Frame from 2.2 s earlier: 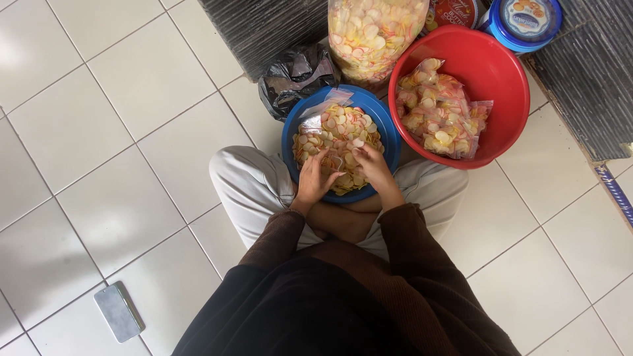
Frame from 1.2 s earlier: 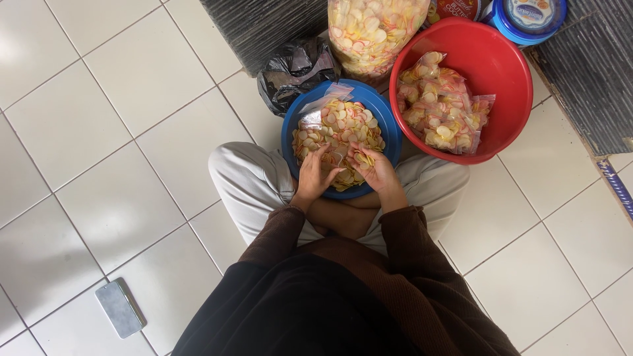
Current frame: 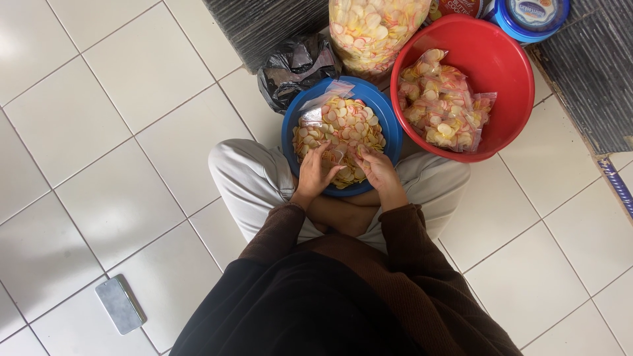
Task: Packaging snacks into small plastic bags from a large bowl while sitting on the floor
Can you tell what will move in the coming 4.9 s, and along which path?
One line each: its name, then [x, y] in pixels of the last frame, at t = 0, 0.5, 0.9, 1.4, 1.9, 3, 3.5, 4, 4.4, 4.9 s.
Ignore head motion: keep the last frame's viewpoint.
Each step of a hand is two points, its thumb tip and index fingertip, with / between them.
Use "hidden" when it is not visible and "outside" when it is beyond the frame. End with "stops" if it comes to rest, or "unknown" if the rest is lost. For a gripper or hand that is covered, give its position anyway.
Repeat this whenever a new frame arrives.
handful of round crackers: [362, 157] [350, 151] [347, 154] [346, 152] hidden hidden hidden hidden hidden hidden
right hand: [362, 146]/[361, 148] [344, 149]/[348, 153] [345, 149]/[343, 148] [350, 154]/[342, 139] [351, 153]/[341, 134] [336, 125]/[347, 111] [353, 165]/[345, 149] [357, 146]/[357, 141] [351, 146]/[353, 145] [346, 150]/[346, 147]

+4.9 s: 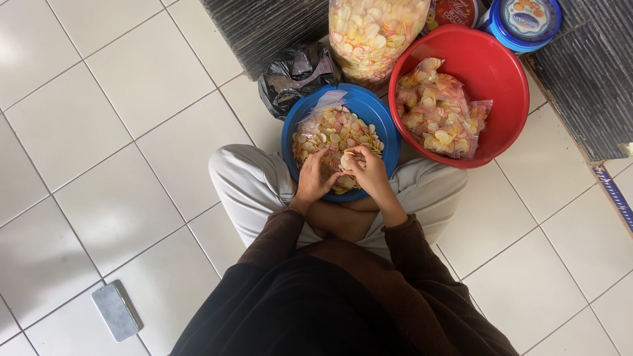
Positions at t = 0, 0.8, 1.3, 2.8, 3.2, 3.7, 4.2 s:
right hand: [345, 156]/[346, 152] [351, 155]/[348, 149] [340, 126]/[348, 110] [368, 147]/[357, 141] [360, 149]/[350, 145] [350, 155]/[346, 150] [343, 183]/[352, 157]

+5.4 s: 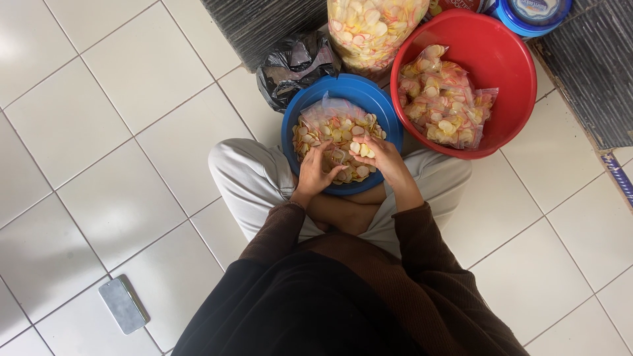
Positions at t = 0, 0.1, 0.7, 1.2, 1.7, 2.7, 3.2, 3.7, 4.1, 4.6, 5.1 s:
handful of round crackers: [362, 149] [360, 150] [350, 157] [351, 154] [344, 155] hidden hidden hidden hidden hidden hidden
left hand: [346, 166]/[331, 139] [345, 166]/[331, 138] [345, 165]/[332, 138] [346, 165]/[331, 138] [344, 166]/[331, 138] [342, 162]/[332, 137] [340, 163]/[331, 138] [340, 160]/[333, 138] [320, 157]/[310, 134] [337, 169]/[336, 140] [324, 156]/[341, 138]
right hand: [366, 135]/[355, 137] [361, 137]/[354, 139] [356, 145]/[349, 144] [353, 145]/[346, 141] [351, 147]/[345, 141] [338, 158]/[333, 147] [344, 158]/[334, 153] [346, 155]/[336, 153] [326, 171]/[329, 156] [338, 157]/[339, 158] [336, 163]/[336, 151]

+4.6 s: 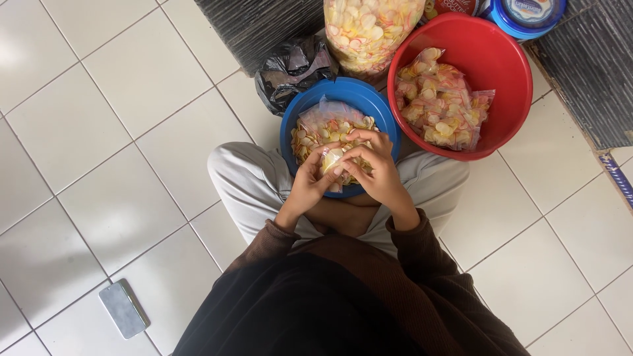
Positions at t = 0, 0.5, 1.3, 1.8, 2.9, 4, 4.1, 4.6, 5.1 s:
small clear plastic bag: [334, 165] [337, 169] [340, 170] [340, 169] [339, 172] [451, 130] [456, 131] stops
left hand: [339, 172]/[337, 143] [325, 159]/[342, 141] [330, 159]/[345, 139] [324, 161]/[332, 144] [336, 159]/[335, 157] [402, 139]/[403, 136] [411, 136]/[410, 133] [408, 134]/[407, 134] [351, 142]/[353, 137]
right hand: [339, 160]/[340, 161] [338, 166]/[337, 154] [339, 163]/[338, 159] [351, 157]/[358, 147] [340, 161]/[342, 161] [465, 136]/[464, 136] [474, 136]/[472, 135] [446, 138]/[443, 134] [376, 136]/[374, 131]

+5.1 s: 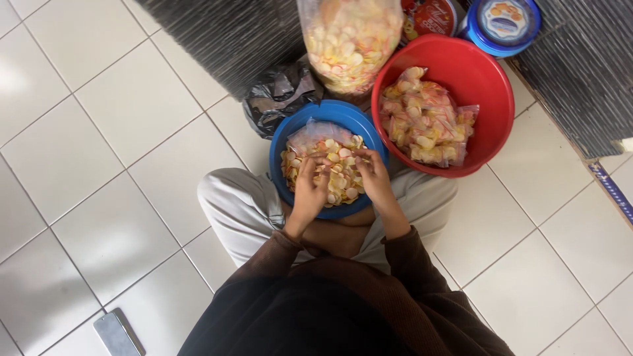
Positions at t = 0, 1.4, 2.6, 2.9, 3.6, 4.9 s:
handful of round crackers: hidden hidden hidden [350, 179] [337, 181] [336, 182]
left hand: [329, 166]/[330, 162] [334, 188]/[327, 156] [324, 183]/[305, 160] [325, 184]/[305, 161] [327, 186]/[310, 163] [324, 186]/[311, 163]
right hand: [357, 157]/[356, 152] [333, 177]/[337, 175] [341, 172]/[344, 164] [358, 165]/[349, 166] [343, 174]/[334, 170] [337, 181]/[334, 170]

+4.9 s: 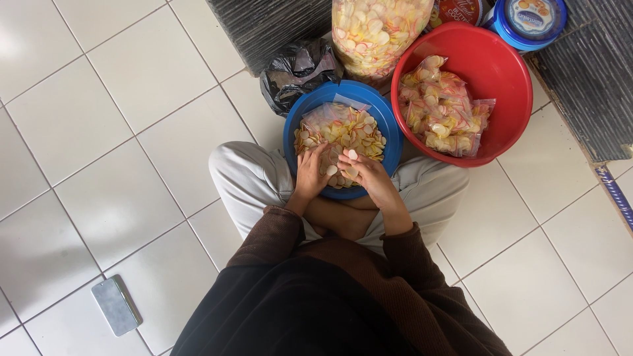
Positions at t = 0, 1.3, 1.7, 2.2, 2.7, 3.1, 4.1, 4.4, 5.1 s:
handful of round crackers: hidden hidden hidden hidden hidden [348, 124] [361, 157] [359, 159] [354, 163]
right hand: [352, 161]/[348, 151] [347, 156]/[343, 144] [343, 158]/[338, 147] [333, 172]/[332, 170] [354, 152]/[352, 143] [341, 128]/[353, 120] [372, 137]/[358, 132] [367, 142]/[353, 136] [355, 145]/[342, 139]

